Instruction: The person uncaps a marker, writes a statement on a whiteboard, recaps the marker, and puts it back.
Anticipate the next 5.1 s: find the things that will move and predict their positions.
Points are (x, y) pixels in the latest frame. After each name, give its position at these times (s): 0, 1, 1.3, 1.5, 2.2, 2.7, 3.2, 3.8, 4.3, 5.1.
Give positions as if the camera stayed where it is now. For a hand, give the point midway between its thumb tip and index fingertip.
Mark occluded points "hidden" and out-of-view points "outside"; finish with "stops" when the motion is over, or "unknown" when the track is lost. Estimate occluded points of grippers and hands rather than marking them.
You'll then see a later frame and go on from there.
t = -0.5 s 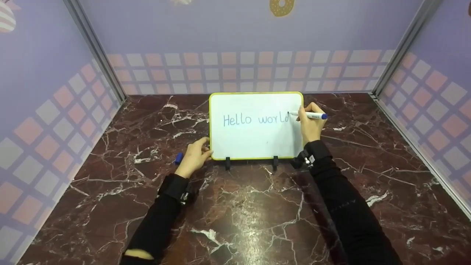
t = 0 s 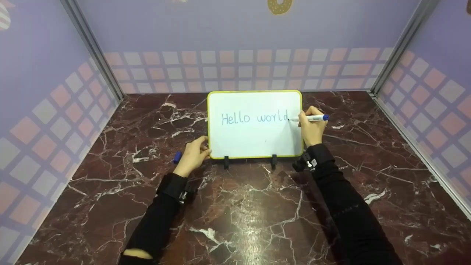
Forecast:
white whiteboard marker: (309, 118) (313, 117) (314, 117) (315, 118) (314, 119) (332, 119) (343, 130) (346, 131) (346, 131) (305, 128)
blue marker cap: (177, 157) (177, 157) (177, 157) (177, 157) (177, 157) (177, 157) (178, 155) (179, 154) (179, 153) (219, 141)
left hand: (208, 142) (208, 142) (209, 142) (208, 142) (208, 142) (209, 142) (190, 138) (176, 152) (176, 150) (216, 139)
right hand: (301, 114) (305, 111) (307, 113) (308, 114) (306, 114) (323, 112) (336, 122) (338, 120) (338, 120) (297, 121)

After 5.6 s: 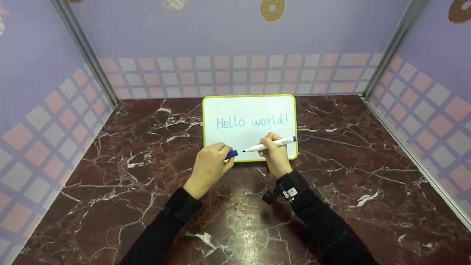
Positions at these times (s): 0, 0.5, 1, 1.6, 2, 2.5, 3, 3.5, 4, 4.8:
white whiteboard marker: (270, 144) (267, 146) (266, 147) (265, 148) (256, 142) (252, 143) (251, 143) (252, 144) (277, 122) (314, 128)
blue marker cap: (231, 155) (235, 156) (242, 154) (241, 153) (234, 148) (232, 147) (231, 147) (232, 147) (261, 113) (309, 115)
left hand: (228, 151) (233, 153) (239, 151) (239, 150) (233, 145) (229, 144) (229, 144) (231, 143) (212, 125) unknown
right hand: (262, 140) (258, 143) (255, 143) (252, 143) (255, 130) (246, 137) (242, 142) (245, 141) (274, 120) (311, 123)

